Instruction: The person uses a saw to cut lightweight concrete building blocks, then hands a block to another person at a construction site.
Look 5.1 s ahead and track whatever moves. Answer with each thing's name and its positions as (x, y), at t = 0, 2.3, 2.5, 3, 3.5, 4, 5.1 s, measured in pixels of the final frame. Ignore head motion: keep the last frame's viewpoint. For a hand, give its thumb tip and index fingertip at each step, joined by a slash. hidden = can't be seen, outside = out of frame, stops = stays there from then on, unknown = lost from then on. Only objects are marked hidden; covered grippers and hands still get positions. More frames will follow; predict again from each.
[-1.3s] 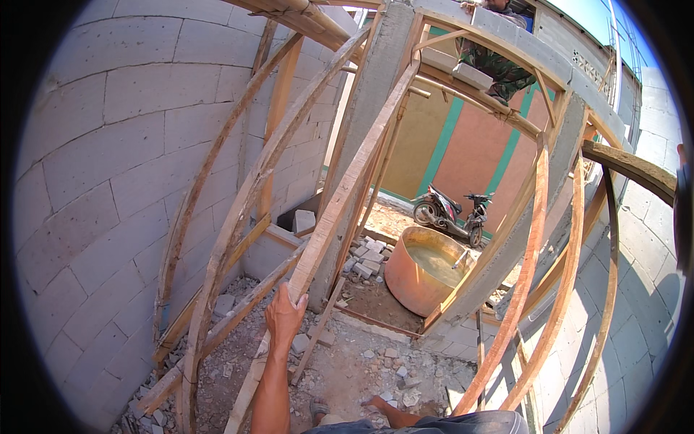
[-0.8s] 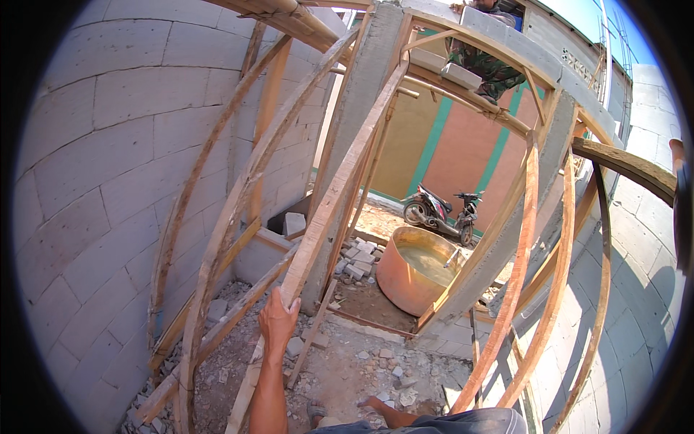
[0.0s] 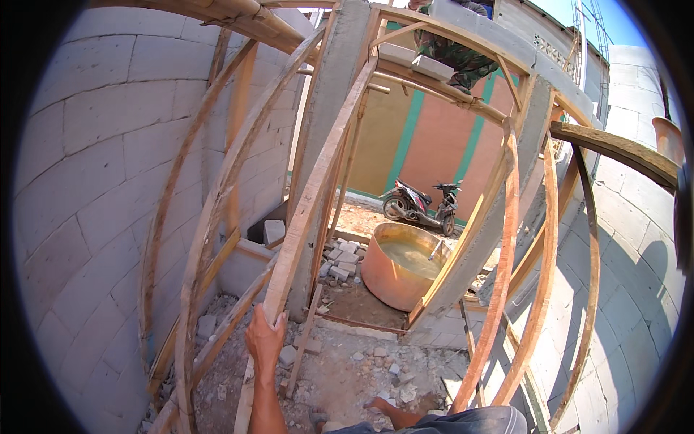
left hand: (283, 316)/(267, 311) (301, 366)/(266, 359) (361, 418)/(299, 410) outside unknown

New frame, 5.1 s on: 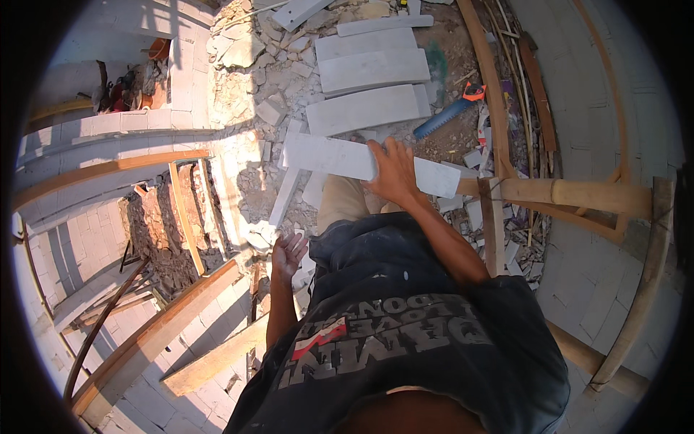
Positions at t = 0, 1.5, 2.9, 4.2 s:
white lightweight concrete block: (369, 165) outside (383, 76) (387, 78)
left hand: (281, 233)/(295, 232) (328, 90)/(333, 102) (474, 73)/(476, 75) (459, 72)/(460, 75)
right hand: (367, 180)/(371, 143) outside (387, 66)/(370, 76) (394, 74)/(377, 77)

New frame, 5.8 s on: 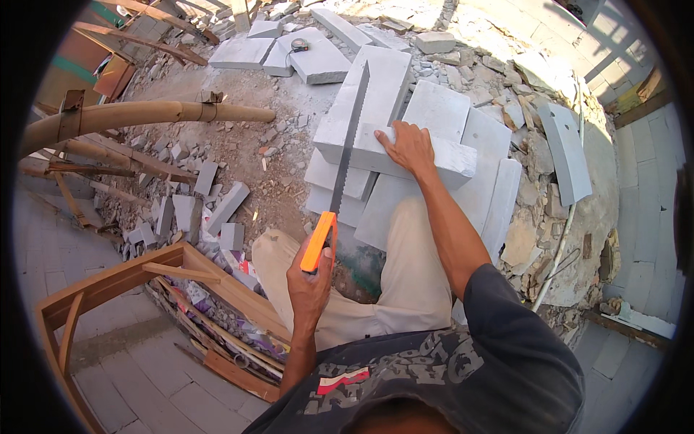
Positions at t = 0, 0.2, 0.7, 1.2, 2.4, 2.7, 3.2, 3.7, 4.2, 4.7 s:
hand saw with orange handle: (339, 182) (342, 186) (340, 188) (328, 212) (322, 211) (331, 202) (337, 190) (345, 159) (334, 199) (343, 161)
left hand: (330, 251)/(321, 235) (335, 252)/(328, 232) (339, 251)/(331, 231) (333, 280)/(323, 255) (323, 276)/(319, 255) (333, 267)/(325, 240) (335, 263)/(327, 238) (342, 232)/(337, 215) (333, 262)/(328, 244) (344, 231)/(340, 218)
right hand: (380, 134)/(397, 134) (380, 139)/(397, 134) (377, 130)/(398, 138) (381, 126)/(398, 135) (383, 151)/(398, 119) (384, 150)/(398, 119) (383, 149)/(395, 119) (383, 147)/(394, 114) stops

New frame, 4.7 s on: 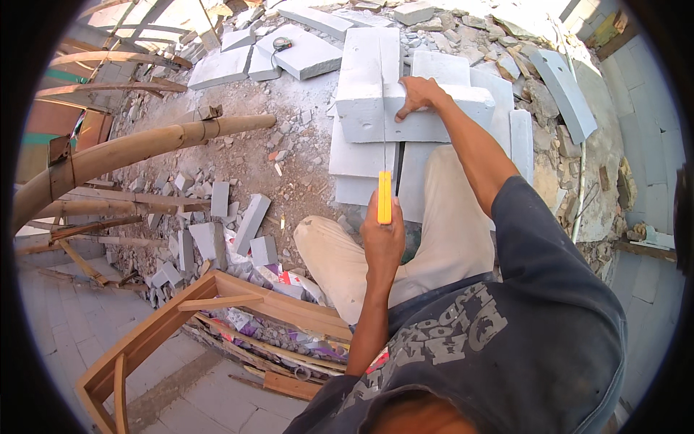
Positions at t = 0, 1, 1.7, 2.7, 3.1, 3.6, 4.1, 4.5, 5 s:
hand saw with orange handle: (384, 141) (389, 181) (387, 189) (389, 178) (389, 185) (375, 136) (388, 165) (386, 180) (388, 170)
left hand: (399, 212)/(392, 200) (401, 228)/(393, 212) (401, 239)/(389, 221) (403, 233)/(388, 211) (399, 242)/(388, 224) (393, 202)/(386, 190) (398, 222)/(388, 208) (398, 228)/(389, 212) (399, 234)/(388, 216)

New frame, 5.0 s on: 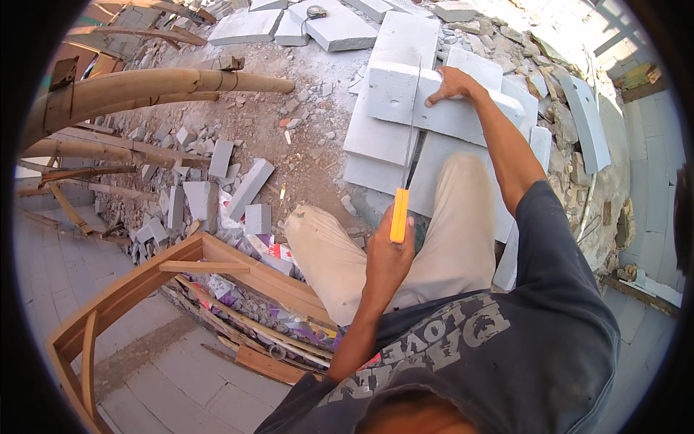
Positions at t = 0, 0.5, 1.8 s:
hand saw with orange handle: (409, 154) (410, 136) (403, 145)
left hand: (410, 222)/(401, 202) (413, 203)/(406, 188) (409, 212)/(402, 197)

